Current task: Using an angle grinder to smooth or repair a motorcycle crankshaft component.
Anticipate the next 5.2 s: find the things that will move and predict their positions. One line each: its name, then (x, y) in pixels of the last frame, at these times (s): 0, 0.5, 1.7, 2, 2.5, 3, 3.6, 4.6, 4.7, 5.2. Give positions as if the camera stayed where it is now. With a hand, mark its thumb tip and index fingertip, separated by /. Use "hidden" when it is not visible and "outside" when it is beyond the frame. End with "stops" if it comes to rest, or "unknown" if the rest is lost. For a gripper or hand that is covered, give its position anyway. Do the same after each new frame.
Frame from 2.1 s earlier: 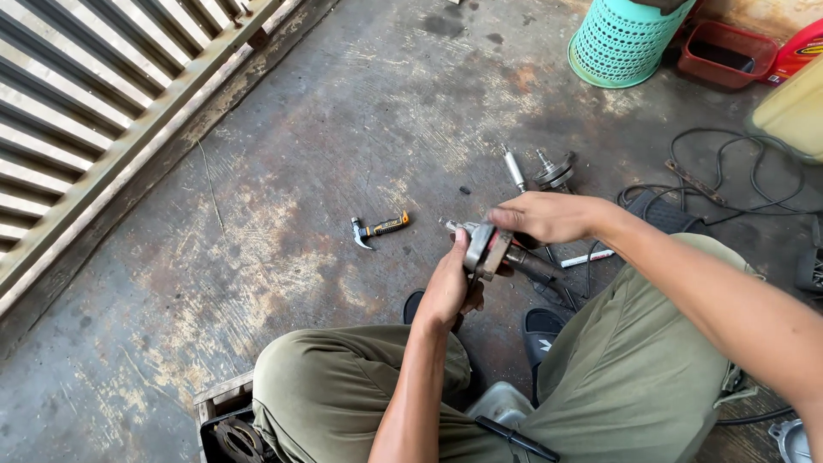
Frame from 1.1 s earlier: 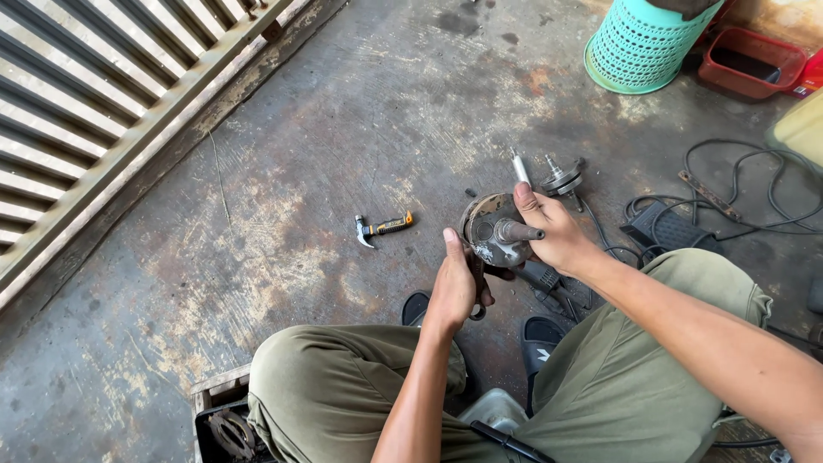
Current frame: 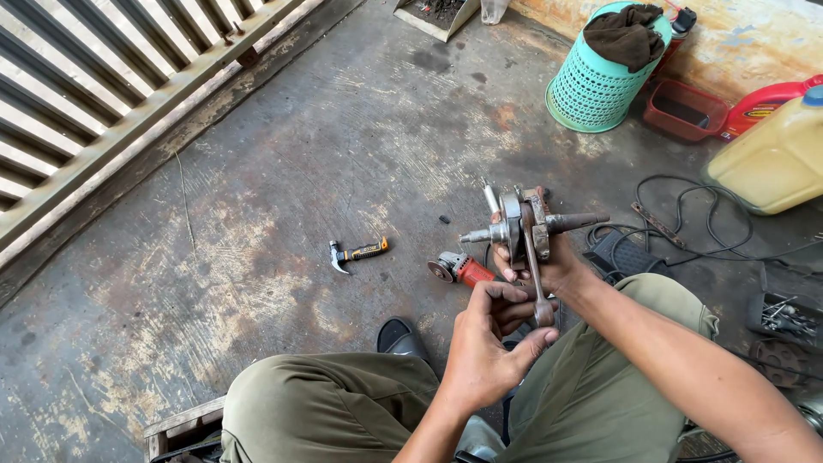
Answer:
metal crankshaft with connecting rod: (526, 229) (524, 228) (463, 266) (462, 272) (463, 277) (463, 278) (459, 287) (468, 280) stops
left hand: (548, 337)/(520, 303) (533, 332)/(516, 297) (425, 252)/(416, 212) (424, 253)/(424, 210) (427, 258)/(429, 212) (426, 259)/(431, 215) (420, 259)/(436, 216) (428, 258)/(436, 212) stops
right hand: (548, 192)/(496, 223) (552, 190)/(516, 217) (460, 308)/(489, 269) (467, 320)/(485, 274) (465, 327)/(485, 276) (465, 329)/(487, 278) (462, 340)/(481, 287) (473, 335)/(492, 278) stops

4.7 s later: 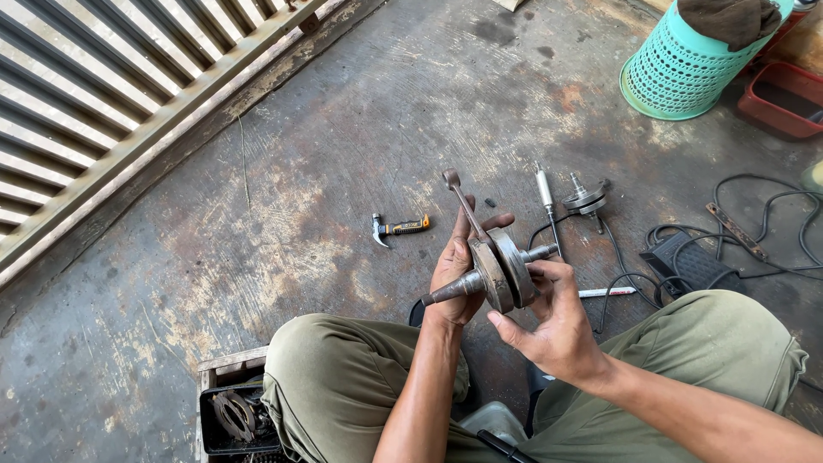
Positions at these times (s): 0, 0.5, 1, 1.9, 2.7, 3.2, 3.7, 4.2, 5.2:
metal crankshaft with connecting rod: (500, 269) (499, 270) (508, 254) (511, 256) (516, 251) (516, 253) (519, 253) stops
left hand: (460, 242)/(472, 196) (459, 243)/(470, 197) (481, 247)/(444, 207) (457, 242)/(444, 211) (526, 286)/(451, 212) (495, 264)/(453, 211) (505, 276)/(455, 213) (510, 270)/(454, 210) (506, 281)/(455, 209)
right hand: (501, 325)/(526, 269) (500, 325)/(526, 268) (537, 271)/(533, 240) (546, 259)/(535, 229) (550, 252)/(541, 225) (548, 252)/(536, 226) (547, 254)/(535, 223) (551, 257)/(541, 222) (553, 253)/(542, 219)

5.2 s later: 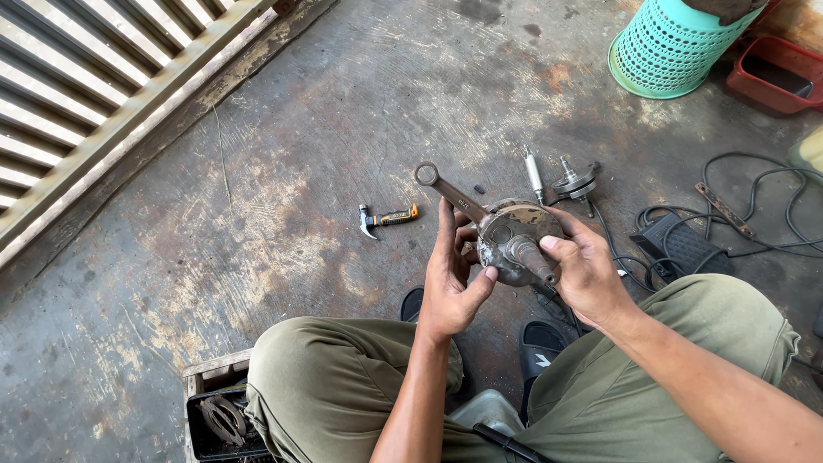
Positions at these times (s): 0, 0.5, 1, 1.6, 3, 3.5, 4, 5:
left hand: (496, 271)/(442, 198) (498, 271)/(443, 197) (500, 273)/(444, 198) (496, 277)/(446, 199) (499, 278)/(457, 205) (494, 274)/(451, 203) (490, 273)/(450, 205) (494, 260)/(448, 209)
right hand: (544, 241)/(532, 206) (544, 241)/(532, 207) (546, 240)/(533, 207) (551, 241)/(539, 208) (553, 218)/(533, 236) (553, 215)/(534, 238) (562, 217)/(542, 243) (545, 248)/(540, 209)

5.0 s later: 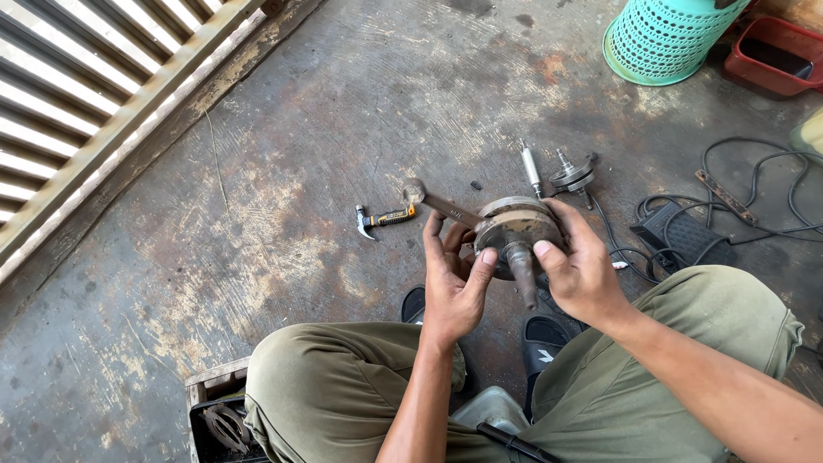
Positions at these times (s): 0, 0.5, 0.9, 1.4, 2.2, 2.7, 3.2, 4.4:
metal crankshaft with connecting rod: (514, 235) (511, 240) (510, 241) (509, 245) (521, 253) (487, 256) (491, 258) (507, 253)
left hand: (490, 256)/(442, 205) (485, 261)/(444, 227) (486, 263)/(443, 232) (488, 266)/(446, 240) (505, 277)/(459, 249) (473, 259)/(426, 241) (476, 263)/(437, 249) (474, 280)/(440, 233)
right hand: (542, 243)/(536, 202) (535, 264)/(537, 212) (536, 266)/(537, 215) (536, 271)/(541, 221) (526, 278)/(550, 236) (506, 275)/(510, 243) (509, 257)/(501, 239) (534, 247)/(519, 224)

